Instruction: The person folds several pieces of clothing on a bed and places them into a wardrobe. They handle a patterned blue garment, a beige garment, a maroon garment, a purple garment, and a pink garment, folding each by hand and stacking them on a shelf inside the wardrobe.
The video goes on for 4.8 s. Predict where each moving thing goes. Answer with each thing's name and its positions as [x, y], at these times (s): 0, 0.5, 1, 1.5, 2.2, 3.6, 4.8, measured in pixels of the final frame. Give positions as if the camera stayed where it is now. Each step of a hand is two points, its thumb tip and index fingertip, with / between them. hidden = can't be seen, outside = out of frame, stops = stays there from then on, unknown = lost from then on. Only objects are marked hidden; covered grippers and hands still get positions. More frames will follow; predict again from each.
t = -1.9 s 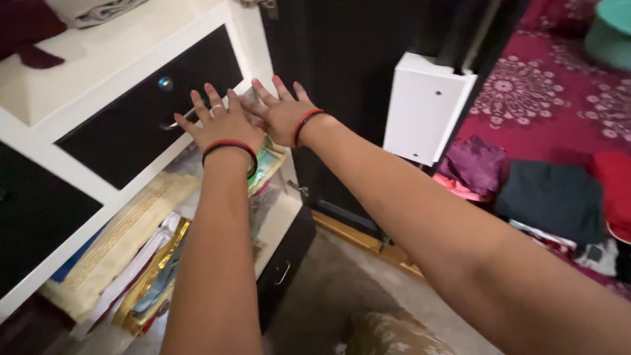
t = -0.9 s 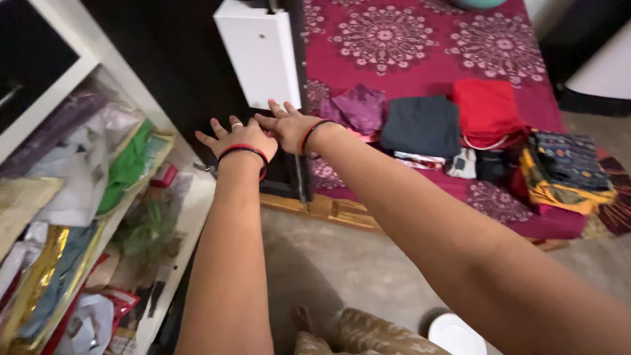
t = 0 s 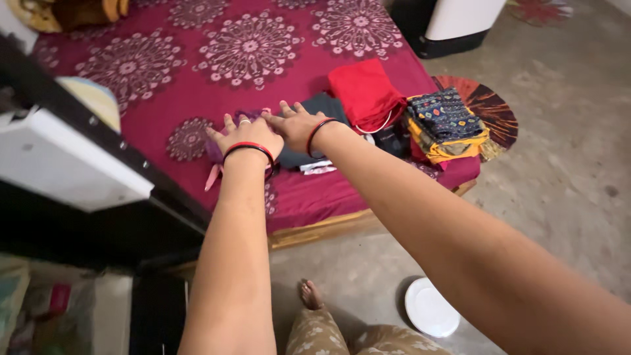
purple striped garment: [225, 143] [225, 143] [225, 143] [225, 143] [225, 143] [239, 126] [253, 120]
left hand: [270, 129]/[262, 111] [275, 94]/[269, 84] [279, 97]/[275, 82] [290, 105]/[280, 93] [281, 115]/[270, 111] [257, 153]/[216, 174] [263, 147]/[238, 166]
right hand: [274, 135]/[261, 112] [286, 101]/[275, 81] [290, 99]/[279, 82] [286, 101]/[283, 88] [281, 116]/[278, 100] [266, 141]/[260, 121] [285, 128]/[287, 115]

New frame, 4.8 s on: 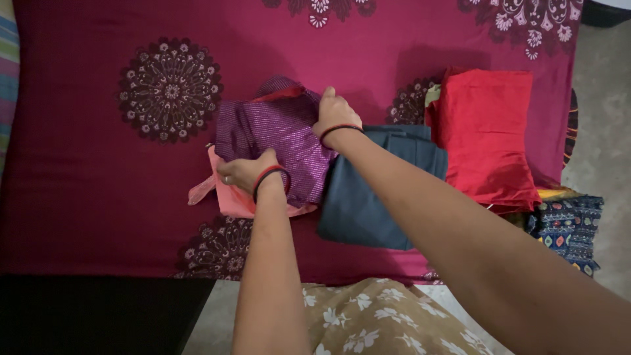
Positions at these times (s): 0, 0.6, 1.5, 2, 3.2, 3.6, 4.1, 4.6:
purple striped garment: [277, 141] [282, 142] [297, 174] [371, 284] outside outside hidden hidden
left hand: [272, 149]/[221, 167] [278, 154]/[222, 144] [277, 164]/[241, 120] [315, 219]/[275, 184] outside outside unknown
right hand: [320, 125]/[330, 101] [312, 128]/[311, 104] [305, 137]/[261, 96] [349, 207]/[298, 180] outside outside unknown

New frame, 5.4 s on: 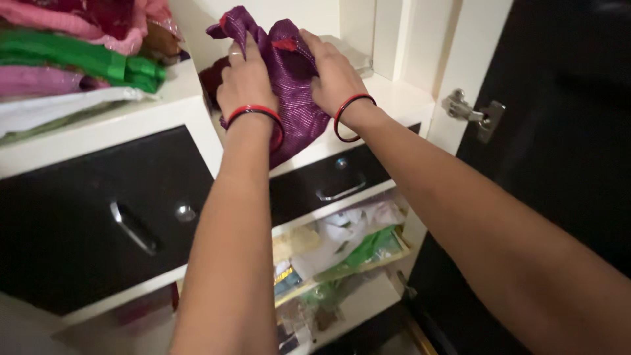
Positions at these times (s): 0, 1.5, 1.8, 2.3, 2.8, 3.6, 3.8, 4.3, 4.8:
purple striped garment: [286, 87] [237, 66] [236, 69] [238, 88] [240, 88] [241, 104] [240, 104] [234, 101] [234, 96]
left hand: [267, 96]/[244, 34] [246, 52]/[239, 41] [252, 65]/[244, 57] [257, 74]/[245, 77] [243, 66]/[233, 50] [255, 78]/[242, 79] [256, 77]/[240, 80] [252, 68]/[242, 70] [266, 79]/[256, 74]
right hand: [322, 79]/[304, 28] [274, 58]/[277, 31] [267, 58]/[254, 45] [264, 70]/[259, 71] [268, 58]/[255, 48] [262, 76]/[261, 75] [263, 75]/[264, 76] [262, 69]/[265, 73] [269, 69]/[271, 69]

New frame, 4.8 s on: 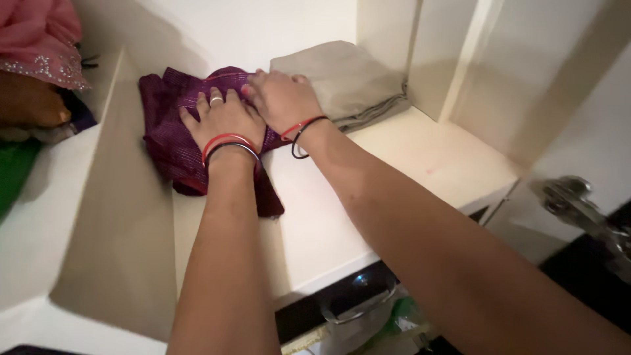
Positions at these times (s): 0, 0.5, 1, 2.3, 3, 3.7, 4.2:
purple striped garment: [202, 123] [206, 125] [215, 138] stops
left hand: [245, 104]/[230, 94] [262, 125]/[242, 109] [271, 133]/[243, 106] [322, 189]/[299, 163] [341, 263]/[317, 219] outside/[361, 285] outside
right hand: [248, 90]/[253, 86] [276, 125]/[258, 104] [284, 130]/[263, 105] [323, 189]/[327, 179] [358, 257]/[365, 222] outside/[385, 294] outside

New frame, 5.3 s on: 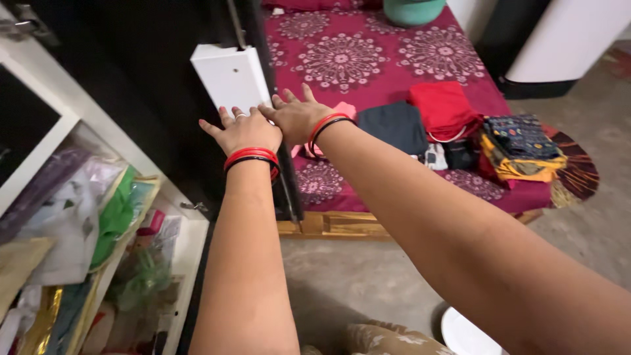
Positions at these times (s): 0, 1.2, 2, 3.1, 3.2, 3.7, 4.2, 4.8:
pink blouse: [338, 113] [338, 113] [338, 113] [338, 113] [338, 113] [338, 113] [338, 113] [326, 138]
left hand: [266, 123]/[252, 111] [396, 123]/[389, 104] [396, 120]/[390, 108] [346, 125]/[337, 115] [340, 126]/[331, 115] [330, 131]/[319, 111] [318, 142]/[312, 115] [312, 145]/[307, 131]
right hand: [280, 148]/[260, 105] [399, 123]/[394, 101] [399, 120]/[395, 105] [348, 121]/[345, 108] [346, 122]/[343, 109] [335, 131]/[332, 110] [337, 132]/[332, 109] [340, 138]/[334, 116]

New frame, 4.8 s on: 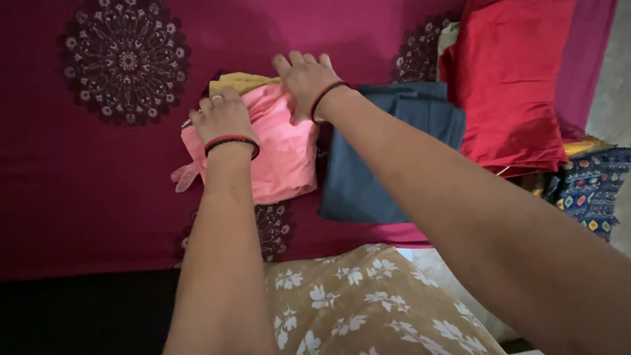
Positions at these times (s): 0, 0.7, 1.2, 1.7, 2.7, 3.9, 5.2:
pink blouse: [264, 146] [263, 157] [263, 139] [255, 127] [278, 96] [313, 110] [356, 253]
left hand: [241, 130]/[226, 98] [242, 138]/[217, 102] [253, 138]/[238, 122] [255, 144]/[187, 131] [200, 100]/[228, 96] [281, 133]/[266, 125] [304, 258]/[283, 245]
right hand: [296, 124]/[281, 66] [306, 136]/[278, 117] [275, 110]/[308, 77] [272, 118]/[303, 106] [308, 59]/[306, 58] [340, 94]/[352, 65] [380, 219]/[390, 188]

